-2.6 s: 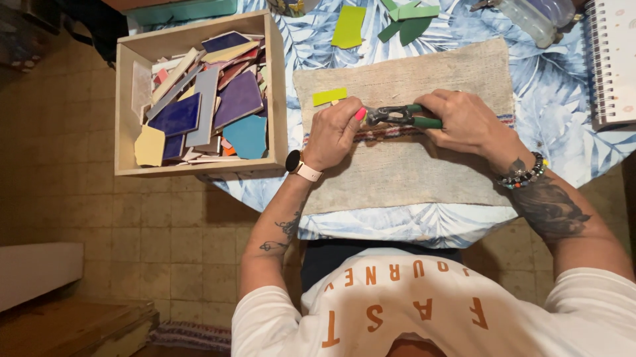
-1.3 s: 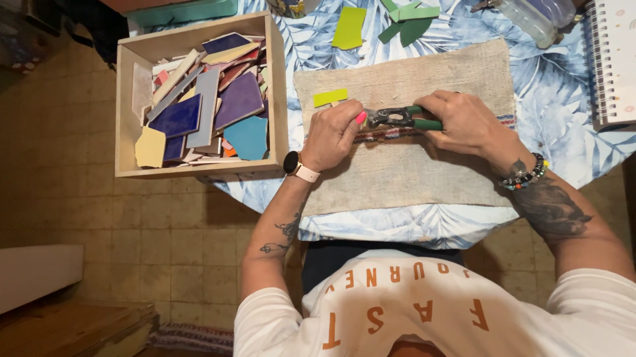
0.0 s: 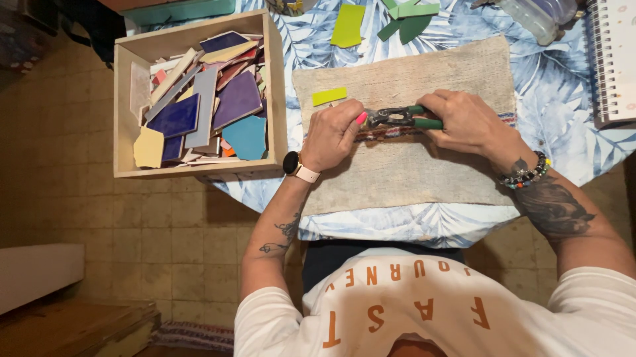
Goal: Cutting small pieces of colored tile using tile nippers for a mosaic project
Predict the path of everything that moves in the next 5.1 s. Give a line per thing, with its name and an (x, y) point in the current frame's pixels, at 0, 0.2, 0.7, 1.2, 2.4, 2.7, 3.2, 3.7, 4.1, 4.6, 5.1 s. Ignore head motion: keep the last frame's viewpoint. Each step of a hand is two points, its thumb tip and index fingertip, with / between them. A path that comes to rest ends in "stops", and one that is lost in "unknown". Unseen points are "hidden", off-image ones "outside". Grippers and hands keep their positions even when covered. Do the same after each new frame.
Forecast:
green-handled tile nippers: (402, 117) (402, 117) (402, 117) (403, 117) (398, 112) (399, 111) (401, 111) (405, 112) (407, 108) (422, 84) (426, 77)
left hand: (362, 117)/(361, 124) (362, 118)/(361, 123) (362, 117)/(361, 124) (363, 119)/(360, 125) (347, 104)/(359, 118) (349, 103)/(359, 117) (352, 104)/(360, 118) (357, 103)/(363, 119) (356, 105)/(363, 117) (359, 112)/(359, 118) (361, 115)/(363, 117)
right hand: (418, 126)/(423, 114) (420, 128)/(419, 108) (419, 127)/(419, 110) (421, 128)/(419, 110) (416, 127)/(412, 101) (415, 126)/(412, 101) (419, 122)/(421, 108) (418, 122)/(419, 104) (421, 123)/(427, 110) (430, 109)/(425, 98) (428, 102)/(424, 89)

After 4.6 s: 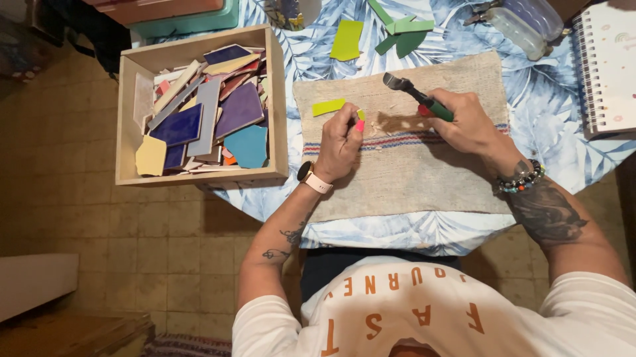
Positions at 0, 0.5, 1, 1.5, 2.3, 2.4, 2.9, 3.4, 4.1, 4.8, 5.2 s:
green-handled tile nippers: (419, 97) (423, 91) (438, 110) (415, 130) (435, 97) (447, 82) (463, 58) stops
tiny lime-green tile piece: (361, 116) (362, 118) (391, 143) (397, 154) hidden hidden hidden hidden hidden (341, 70) (341, 70)
light green tile strip with tan back: (414, 26) (414, 26) (414, 26) (414, 26) (414, 26) (414, 26) (414, 26) (414, 26) (414, 26) (421, 32) (401, 53)
left hand: (359, 124)/(359, 129) (361, 127)/(362, 129) (388, 150)/(389, 153) (390, 154)/(399, 160) (391, 145)/(386, 147) (387, 136)/(379, 128) (343, 58)/(345, 61) (341, 62)/(339, 64) (349, 37)/(343, 19) (402, 29)/(408, 18) (397, 68)/(414, 45)
right hand: (427, 121)/(422, 110) (425, 114)/(421, 102) (406, 147)/(413, 134) (403, 152)/(401, 142) (411, 133)/(416, 125) (422, 113)/(422, 106) (440, 87)/(434, 91) (442, 81)/(434, 85) (444, 82)/(433, 84) (440, 84)/(429, 86) (441, 86)/(430, 85)

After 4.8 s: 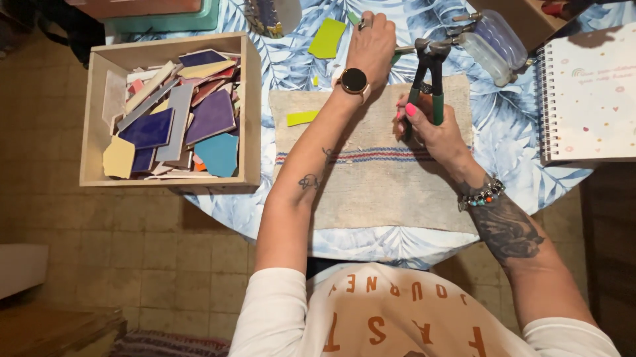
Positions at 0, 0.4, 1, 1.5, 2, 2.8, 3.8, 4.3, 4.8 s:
green-handled tile nippers: (428, 79) (430, 80) (435, 77) (421, 97) (395, 121) (395, 128) (385, 133) (397, 112) (410, 109)
light green tile strip with tan back: (397, 50) (375, 71) (330, 115) (341, 125) (342, 145) (345, 151) (334, 154) hidden hidden
left hand: (380, 44)/(387, 34) (370, 86)/(388, 65) (335, 126)/(334, 109) (342, 133)/(343, 119) (350, 144)/(350, 143) (353, 151)/(352, 151) (341, 153)/(342, 148) (305, 149)/(313, 141) (351, 157)/(341, 146)
right hand: (407, 108)/(399, 107) (408, 109)/(400, 107) (410, 104)/(403, 101) (412, 114)/(413, 107) (424, 128)/(414, 108) (425, 134)/(416, 115) (410, 140)/(411, 125) (415, 118)/(424, 111) (425, 122)/(431, 118)

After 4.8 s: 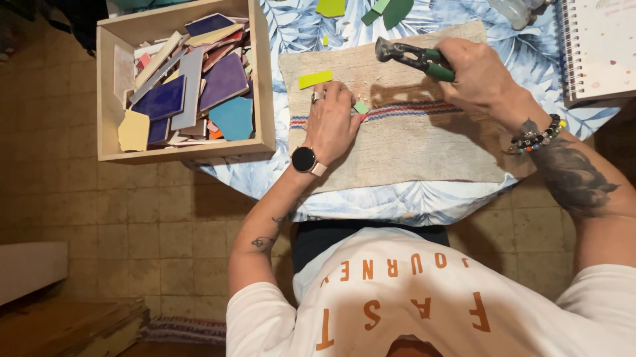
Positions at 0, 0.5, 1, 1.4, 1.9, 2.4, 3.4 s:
green-handled tile nippers: (419, 59) (412, 43) (397, 25) (401, 21) (401, 21) (404, 26) (402, 41)
small light green tile square: (361, 107) (364, 90) (356, 62) (362, 68) (361, 60) (358, 64) (375, 73)
left hand: (361, 114)/(351, 103) (367, 100)/(358, 82) (359, 68)/(348, 48) (362, 77)/(354, 58) (360, 72)/(352, 51) (355, 74)/(347, 53) (369, 85)/(365, 67)
right hand: (436, 70)/(442, 65) (420, 62)/(420, 61) (392, 48)/(404, 64) (391, 45)/(402, 65) (375, 67)/(383, 55) (378, 70)/(380, 56) (375, 80)/(380, 59)

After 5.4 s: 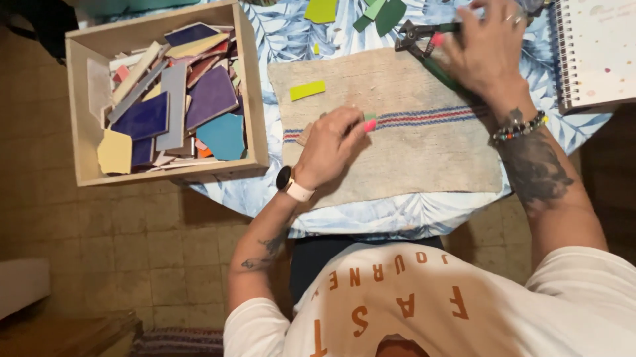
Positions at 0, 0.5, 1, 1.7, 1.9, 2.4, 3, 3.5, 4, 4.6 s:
green-handled tile nippers: (433, 46) (437, 67) stops
small light green tile square: (370, 117) (372, 158) (371, 167) stops
clear-handled glass cutter: hidden hidden hidden (410, 157) (403, 162) (400, 163) (393, 163) (388, 160) (383, 157) (380, 156)
left hand: (370, 123)/(360, 140) (368, 164)/(361, 168) (353, 170)/(368, 161) (372, 188)/(358, 147) (370, 196)/(362, 151) unknown

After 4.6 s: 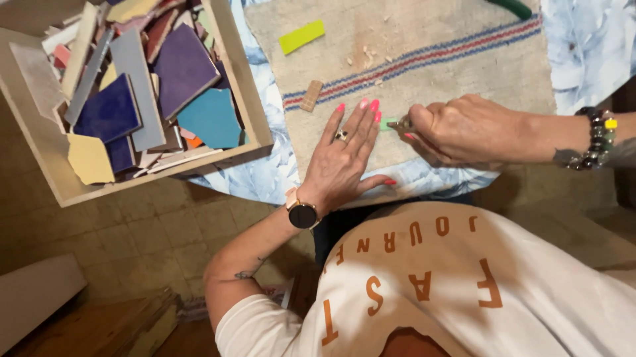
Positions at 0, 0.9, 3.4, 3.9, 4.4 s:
small light green tile square: (388, 123) (388, 123) hidden hidden (383, 86)
clear-handled glass cutter: (409, 124) (503, 77) outside stops
left hand: (397, 182)/(380, 119) (393, 147)/(387, 119) (405, 176)/(405, 161) (406, 170)/(406, 157) (401, 103)/(407, 86)
right hand: (412, 149)/(421, 129) (465, 88)/(471, 77) unknown

